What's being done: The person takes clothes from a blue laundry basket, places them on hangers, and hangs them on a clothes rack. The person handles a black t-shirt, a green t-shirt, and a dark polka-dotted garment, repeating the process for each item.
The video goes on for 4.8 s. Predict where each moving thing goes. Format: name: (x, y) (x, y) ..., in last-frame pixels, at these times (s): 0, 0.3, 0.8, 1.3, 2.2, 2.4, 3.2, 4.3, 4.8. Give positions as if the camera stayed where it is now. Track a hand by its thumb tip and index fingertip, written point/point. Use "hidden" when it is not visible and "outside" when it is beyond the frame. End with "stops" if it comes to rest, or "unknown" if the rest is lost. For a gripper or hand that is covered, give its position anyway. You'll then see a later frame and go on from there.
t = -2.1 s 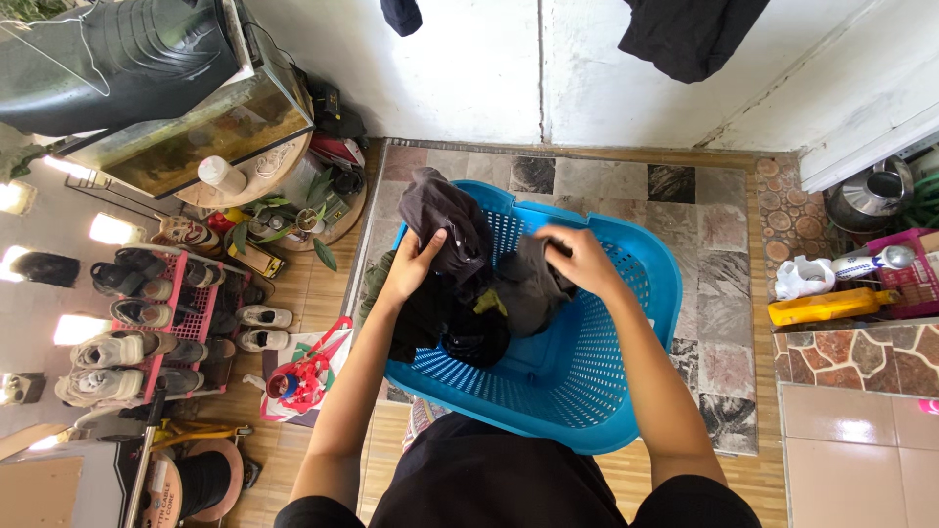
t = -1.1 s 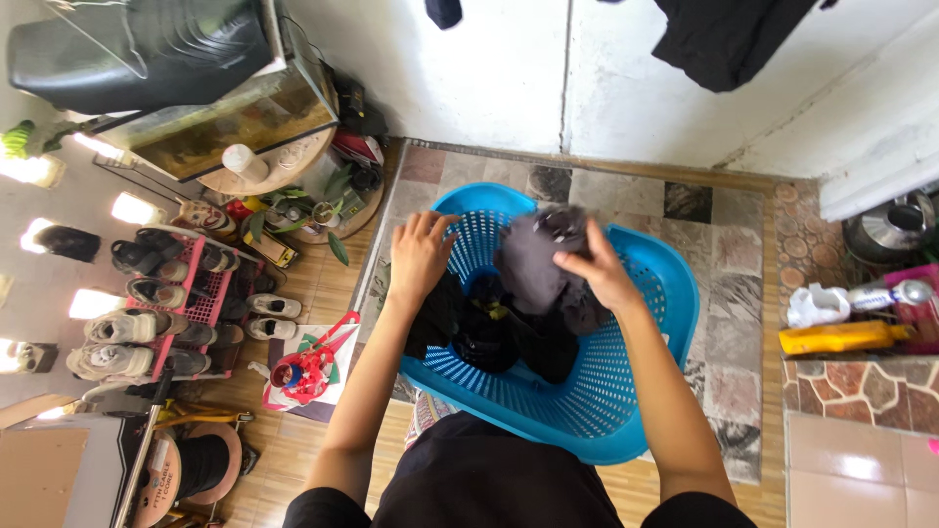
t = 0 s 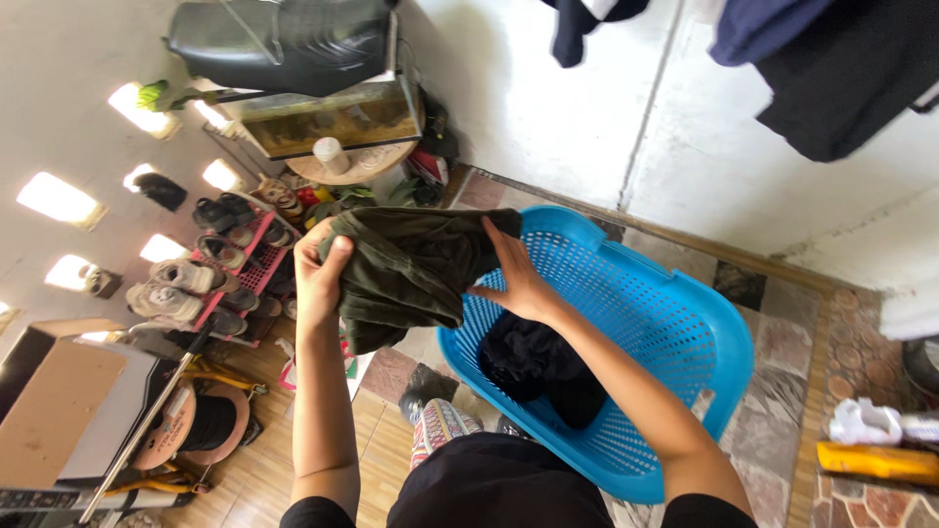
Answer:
olive green t-shirt: (408, 268) (306, 285) (119, 271) (110, 239) (89, 272) (49, 273) (122, 110) (122, 92) (84, 55)
left hand: (347, 240)/(358, 229) (243, 244)/(254, 228) (85, 271)/(90, 271) (195, 287)/(196, 262) (178, 247)/(172, 243) (137, 249)/(137, 247) (181, 164)/(148, 152) (155, 74)/(148, 44) (104, 119)/(112, 116)
right hand: (473, 295)/(486, 226) (432, 266)/(425, 249) (305, 236)/(321, 223) (222, 201)/(227, 193) (239, 257)/(254, 252) (228, 230)/(234, 236) (248, 145)/(251, 132) (261, 189)/(267, 160) (244, 115)/(250, 106)

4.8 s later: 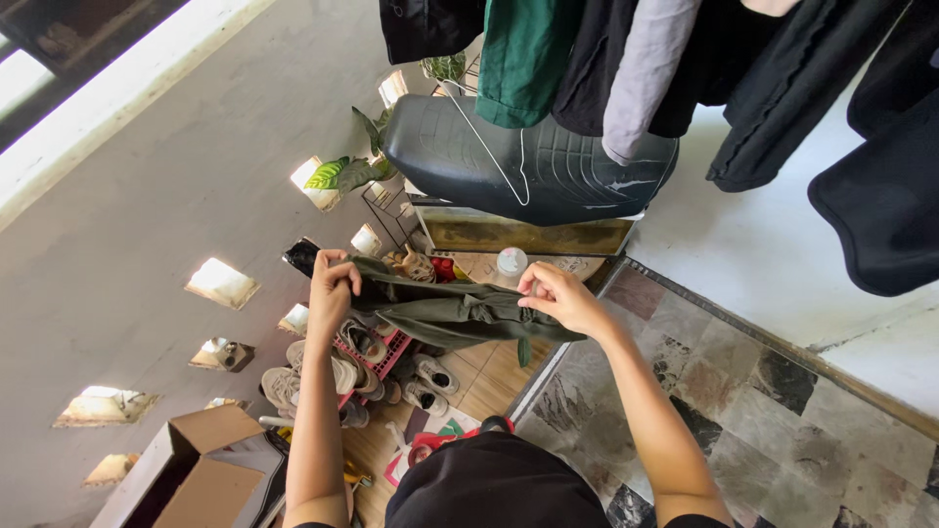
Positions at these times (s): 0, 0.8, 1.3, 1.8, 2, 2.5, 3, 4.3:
olive green t-shirt: (440, 309) (426, 282) (418, 289) (368, 312) (388, 319) (406, 310) (415, 276) (612, 482)
white wire hanger: (496, 144) (496, 144) (496, 144) (484, 133) (489, 140) (484, 180) (518, 265) (670, 441)
left hand: (345, 280)/(358, 281) (354, 236)/(343, 206) (361, 240)/(351, 215) (357, 252)/(355, 251) (367, 259)/(370, 255) (388, 235)/(390, 231) (412, 211)/(407, 206) (672, 409)/(666, 399)
right hand: (523, 305)/(529, 292) (504, 287)/(509, 285) (516, 236)/(522, 233) (504, 183)/(521, 183) (513, 177)/(511, 181) (547, 230)/(531, 223) (603, 327)/(582, 326) (682, 526)/(671, 519)

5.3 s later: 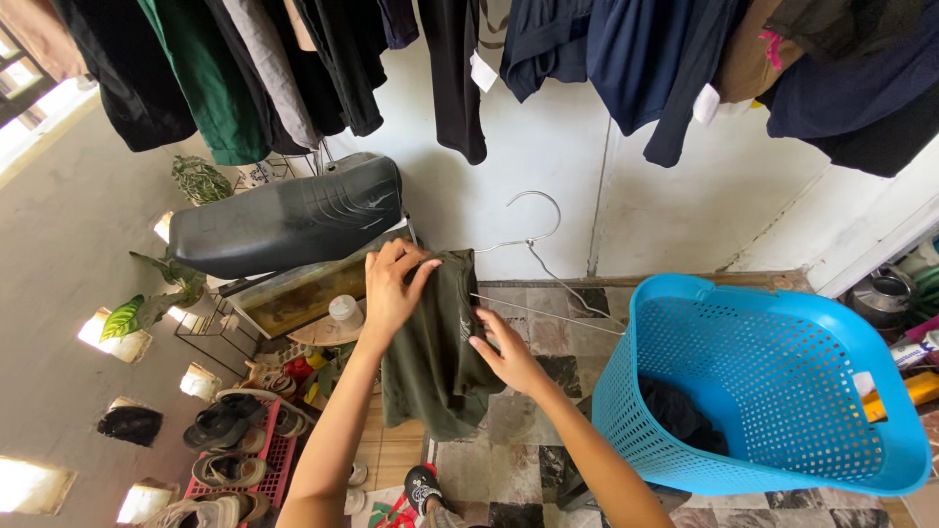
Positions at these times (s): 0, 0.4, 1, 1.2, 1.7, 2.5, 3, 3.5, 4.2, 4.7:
olive green t-shirt: (437, 345) (420, 333) (429, 337) (438, 348) (462, 312) (469, 294) (459, 292) (454, 228) outside outside
white wire hanger: (531, 271) (447, 243) (377, 239) (403, 228) (420, 185) (458, 111) (411, 95) outside outside outside
left hand: (436, 263)/(429, 258) (359, 255)/(354, 253) (304, 256)/(300, 254) (331, 245)/(325, 246) (310, 220)/(323, 227) (287, 194)/(289, 192) (311, 153)/(309, 155) (277, 41)/(298, 44) outside outside
right hand: (473, 341)/(474, 310) (479, 333)/(484, 318) (513, 290)/(523, 283) (488, 281)/(495, 264) (524, 231)/(523, 221) (582, 173)/(582, 163) (545, 178)/(546, 161) (551, 55)/(551, 50) outside outside

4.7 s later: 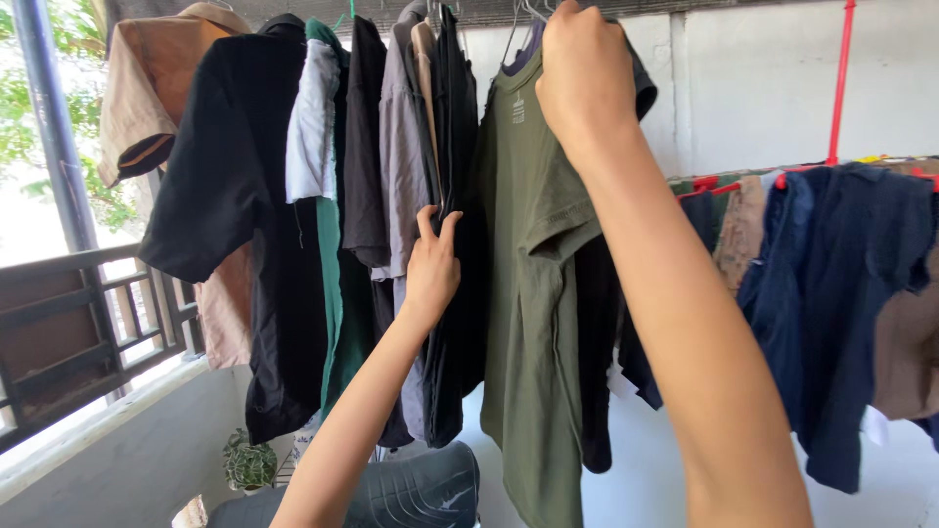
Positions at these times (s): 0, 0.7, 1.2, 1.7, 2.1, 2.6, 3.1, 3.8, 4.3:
olive green t-shirt: (536, 286) (483, 190) (464, 148) (464, 175) (477, 217) (495, 205) (495, 205) hidden hidden
white wire hanger: (525, 21) (483, 10) (471, 12) (468, 33) hidden hidden hidden hidden hidden
left hand: (442, 258)/(455, 212) (443, 256)/(448, 206) (448, 262)/(455, 212) (445, 274)/(455, 223) (444, 324)/(458, 280) (467, 430)/(470, 403) outside outside outside
right hand: (572, 59)/(574, 31) (495, 39)/(498, 37) (481, 42)/(481, 39) (471, 69)/(479, 46) (474, 118)/(490, 64) (491, 275)/(479, 237) outside/(703, 527) outside outside

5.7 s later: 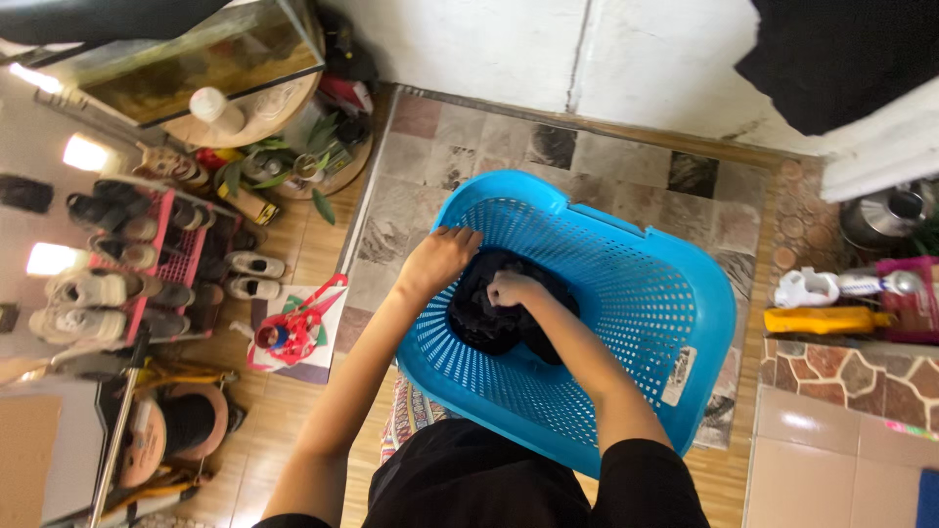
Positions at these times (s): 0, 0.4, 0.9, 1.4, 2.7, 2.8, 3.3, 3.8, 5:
dark polka-dotted shorts: (499, 305) (506, 292) (529, 304) (507, 282) (533, 276) (520, 249) (549, 244) (455, 247) (506, 291)
left hand: (466, 250)/(470, 242) (467, 245)/(469, 239) (512, 285)/(519, 231) (472, 218)/(486, 206) (483, 239)/(484, 236) (496, 272)/(495, 256) (465, 208)/(478, 179) (436, 195)/(464, 176) (469, 211)/(480, 196)
right hand: (492, 303)/(491, 303) (516, 328)/(523, 310) (534, 264)/(537, 238) (555, 277)/(558, 240) (580, 253)/(575, 228) (555, 257)/(556, 227) (691, 269)/(673, 270) (531, 244)/(529, 239) (571, 248)/(576, 241)

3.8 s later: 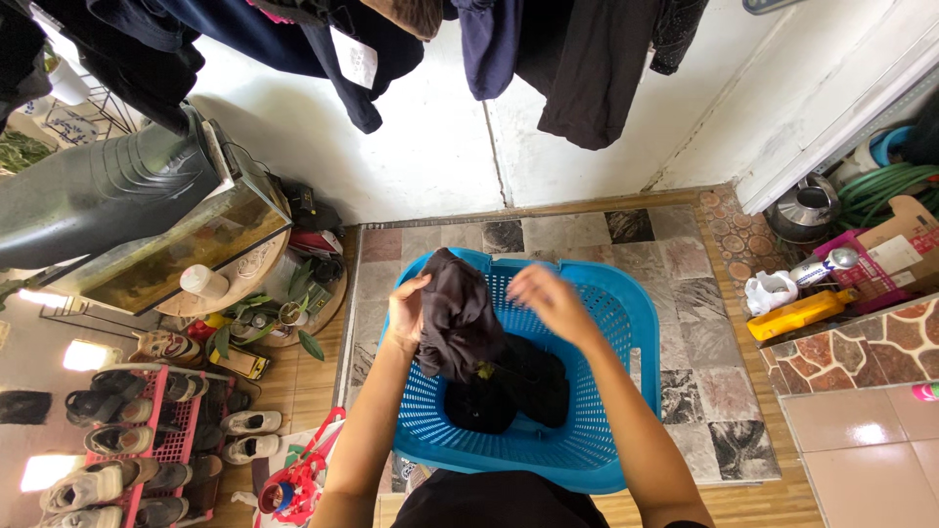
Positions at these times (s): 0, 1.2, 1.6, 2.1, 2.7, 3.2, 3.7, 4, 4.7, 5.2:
dark polka-dotted shorts: (456, 315) (513, 320) (533, 329) (521, 328) (479, 293) (489, 325) (480, 302) (477, 310) (480, 317) (315, 290)
left hand: (427, 278)/(445, 258) (457, 288)/(462, 274) (497, 322)/(497, 301) (510, 320)/(511, 307) (429, 263)/(438, 252) (482, 296)/(477, 265) (407, 269)/(417, 251) (417, 267)/(432, 250) (331, 225)/(318, 216) (88, 231)/(81, 228)
right hand: (518, 289)/(515, 287) (550, 276)/(551, 267) (530, 289)/(528, 280) (548, 274)/(536, 272) (534, 290)/(537, 269) (492, 312)/(510, 276) (541, 302)/(517, 277) (538, 303)/(505, 298) (537, 245)/(519, 249) (354, 267)/(351, 228)

